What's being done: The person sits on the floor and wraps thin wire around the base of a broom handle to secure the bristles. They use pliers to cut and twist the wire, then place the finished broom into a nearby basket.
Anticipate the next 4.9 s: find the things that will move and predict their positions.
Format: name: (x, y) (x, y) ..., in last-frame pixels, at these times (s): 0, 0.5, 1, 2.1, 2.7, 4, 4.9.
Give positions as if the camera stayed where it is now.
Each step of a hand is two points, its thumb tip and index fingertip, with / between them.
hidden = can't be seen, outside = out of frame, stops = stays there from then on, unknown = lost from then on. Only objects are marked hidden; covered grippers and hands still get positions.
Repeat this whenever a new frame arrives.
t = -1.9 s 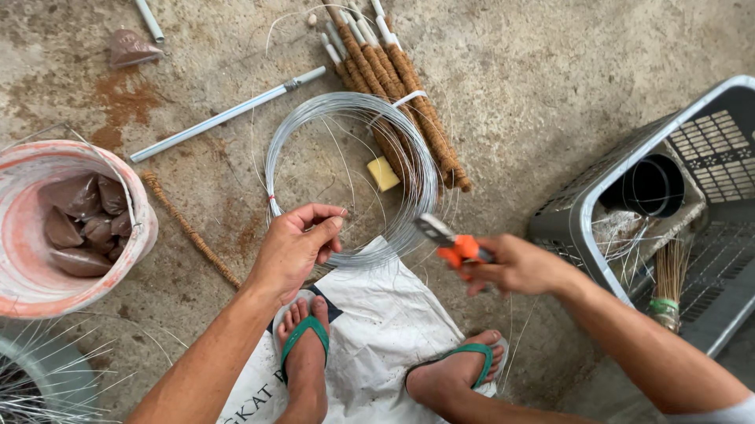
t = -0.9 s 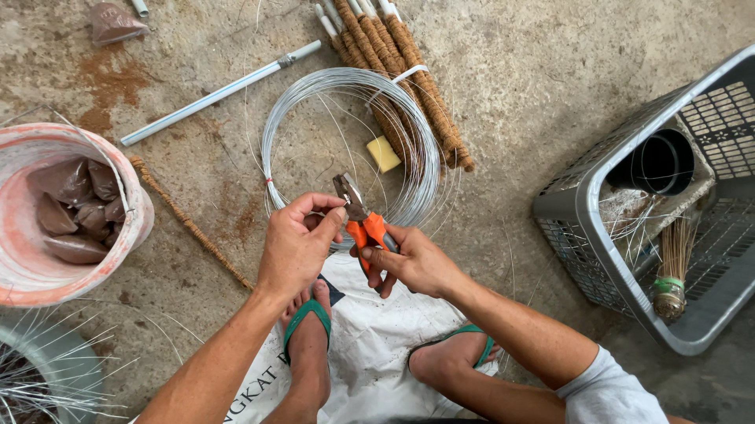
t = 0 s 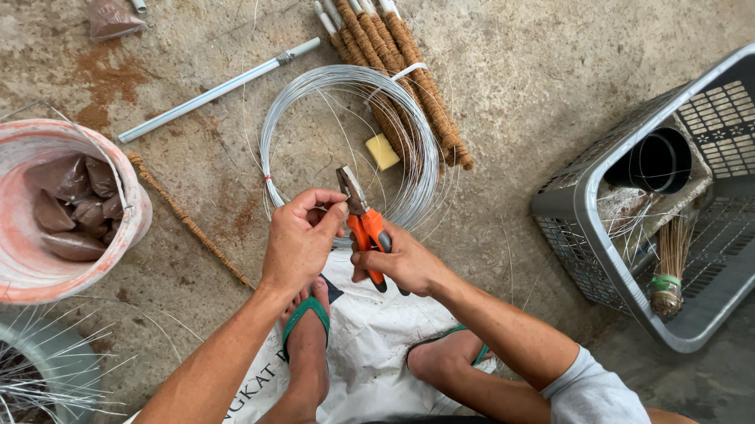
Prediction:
orange-handled pliers: (365, 219) (362, 223) (361, 220) (415, 277) (436, 278) stops
thin cut wire strands: (348, 198) (342, 204) (337, 204) (351, 176) (440, 198) (544, 144) (568, 140)
left hand: (345, 207)/(347, 200) (339, 212)/(340, 210) (338, 208)/(334, 210) (337, 185)/(344, 174) outside outside outside
right hand: (352, 258)/(353, 241) (356, 253)/(361, 240) (357, 252)/(366, 244) (427, 285)/(412, 261) (471, 227)/(474, 234) (481, 331)/(472, 321) (517, 299)/(503, 283)

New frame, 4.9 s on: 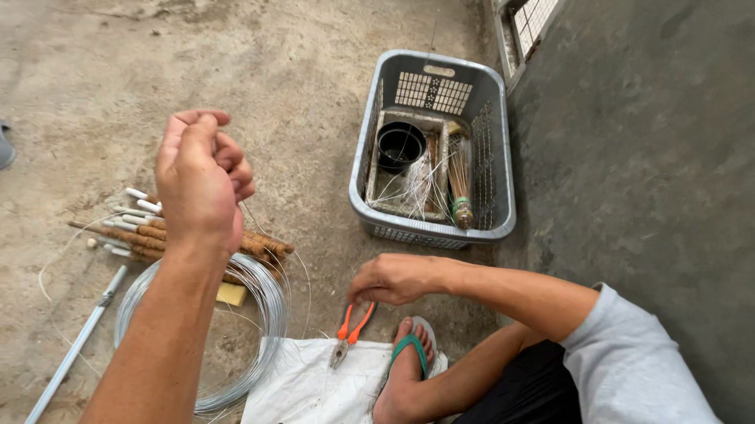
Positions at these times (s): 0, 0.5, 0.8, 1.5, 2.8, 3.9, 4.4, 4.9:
thin cut wire strands: (252, 218) (336, 193) (356, 193) (245, 190) (336, 204) (349, 225) (301, 160) (270, 144)
left hand: (209, 120)/(215, 121) (295, 169)/(306, 173) (328, 166)/(336, 174) (146, 114)/(147, 113) (277, 142)/(294, 147) (294, 149)/(313, 152) (304, 158)/(323, 164) (267, 149)/(287, 155)
right hand: (356, 305)/(341, 304) (377, 223)/(356, 213) (372, 219)/(355, 213) (356, 259)/(340, 267) (385, 232)/(357, 208) (381, 260)/(365, 241) (375, 248)/(368, 225) (364, 279)/(368, 280)

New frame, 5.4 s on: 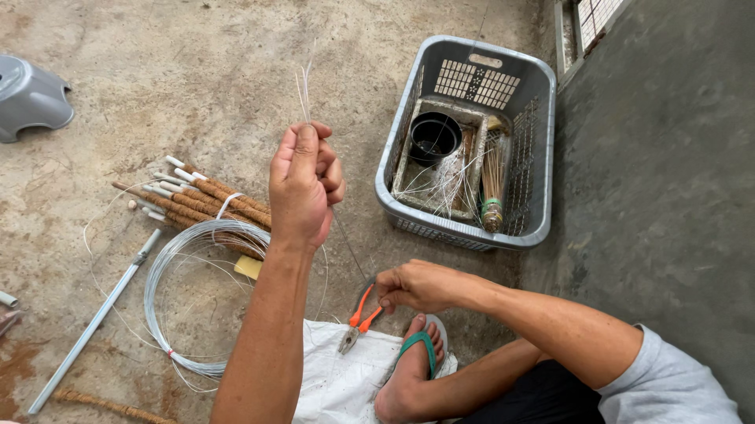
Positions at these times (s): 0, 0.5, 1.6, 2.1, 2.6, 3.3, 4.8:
thin cut wire strands: (333, 214) (378, 148) (386, 263) (379, 253) (385, 245) (385, 243) (393, 252)
left hand: (306, 130)/(325, 136) (370, 153)/(379, 164) (383, 270)/(381, 277) (374, 259)/(373, 257) (379, 255)/(378, 245) (374, 251)/(373, 246) (382, 263)/(381, 255)
right hand: (381, 303)/(385, 303) (394, 302)/(376, 274) (397, 269)/(396, 262) (392, 260)/(386, 242) (397, 254)/(392, 236) (396, 252)/(396, 223) (395, 234)/(401, 228)

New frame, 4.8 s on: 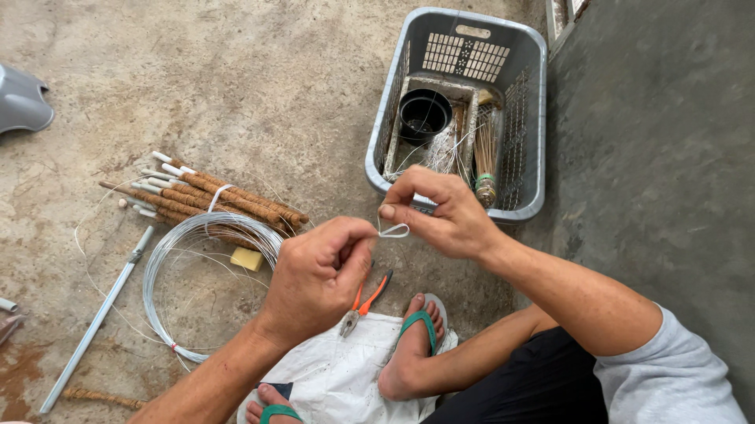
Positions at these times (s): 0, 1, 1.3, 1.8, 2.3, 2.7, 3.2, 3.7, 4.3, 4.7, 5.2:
thin cut wire strands: (382, 233) (384, 238) (386, 235) (363, 216) (381, 229) (389, 238) (364, 214) (376, 226) (383, 232) (371, 219) (376, 237)
left hand: (372, 244)/(370, 237) (373, 247)/(375, 242) (375, 246)/(376, 237) (352, 223)/(352, 218) (370, 246)/(373, 237) (372, 247)/(375, 241) (356, 222)/(352, 218) (366, 241)/(366, 233) (370, 242)/(366, 236) (364, 227)/(355, 226) (367, 253)/(363, 246)
right hand: (384, 214)/(390, 208) (386, 219)/(393, 209) (386, 224)/(387, 222) (377, 249)/(378, 240) (388, 221)/(391, 210) (391, 225)/(390, 225) (379, 242)/(377, 238) (387, 224)/(390, 216) (391, 221)/(388, 229) (382, 240)/(383, 237) (387, 233)/(388, 232)

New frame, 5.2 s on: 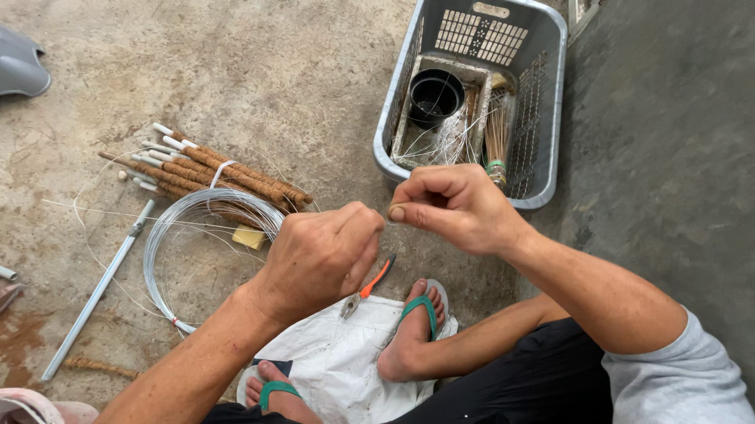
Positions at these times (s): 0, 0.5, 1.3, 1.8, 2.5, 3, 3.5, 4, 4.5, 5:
thin cut wire strands: (386, 220) (393, 210) (384, 214) (389, 216) (397, 197) (398, 199) (390, 203) (382, 199) (389, 205) (390, 209)
left hand: (376, 236)/(373, 228) (383, 220)/(375, 213) (373, 227)/(367, 223) (375, 230)/(378, 215) (385, 205)/(385, 205) (391, 208)/(385, 203) (384, 214)/(380, 209) (377, 201)/(378, 207) (384, 212)/(377, 213) (382, 228)/(377, 220)
right hand: (397, 216)/(398, 215) (404, 206)/(398, 209) (397, 221)/(396, 209) (399, 215)/(399, 214) (408, 206)/(401, 206) (396, 215)/(407, 208) (399, 209)/(400, 198) (398, 213)/(396, 205) (402, 214)/(394, 200) (395, 215)/(398, 205)

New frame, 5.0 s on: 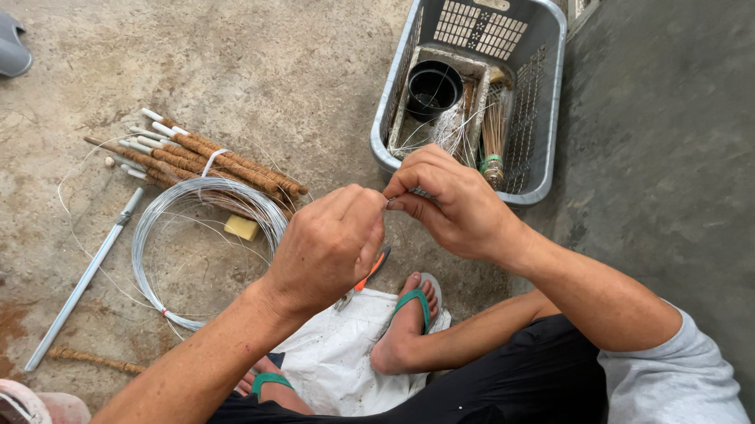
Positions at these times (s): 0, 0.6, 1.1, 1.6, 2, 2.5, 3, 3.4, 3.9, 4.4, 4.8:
orange-handled pliers: (360, 284) (360, 284) (360, 284) (353, 284) (346, 261) (363, 140) (388, 154) (390, 161) (388, 165) (383, 165) (407, 165)
thin cut wire strands: (388, 201) (385, 199) (358, 164) (293, 153) (312, 153) (323, 155) (358, 179) (363, 185) (359, 181) (352, 171) (374, 200)
left hand: (380, 220)/(375, 212) (373, 208)/(373, 199) (342, 170)/(338, 168) (287, 155)/(289, 159) (300, 164)/(302, 166) (308, 165)/(312, 167) (344, 182)/(349, 187) (352, 190)/(353, 197) (355, 191)/(352, 198) (345, 183)/(345, 186) (361, 203)/(367, 210)
right hand: (392, 208)/(396, 197) (393, 209)/(398, 196) (407, 167)/(382, 159) (357, 278)/(332, 271) (347, 273)/(339, 260) (378, 142)/(371, 118) (400, 143)/(397, 106) (397, 150)/(402, 115) (399, 158)/(402, 126) (393, 164)/(397, 130) (414, 139)/(414, 108)

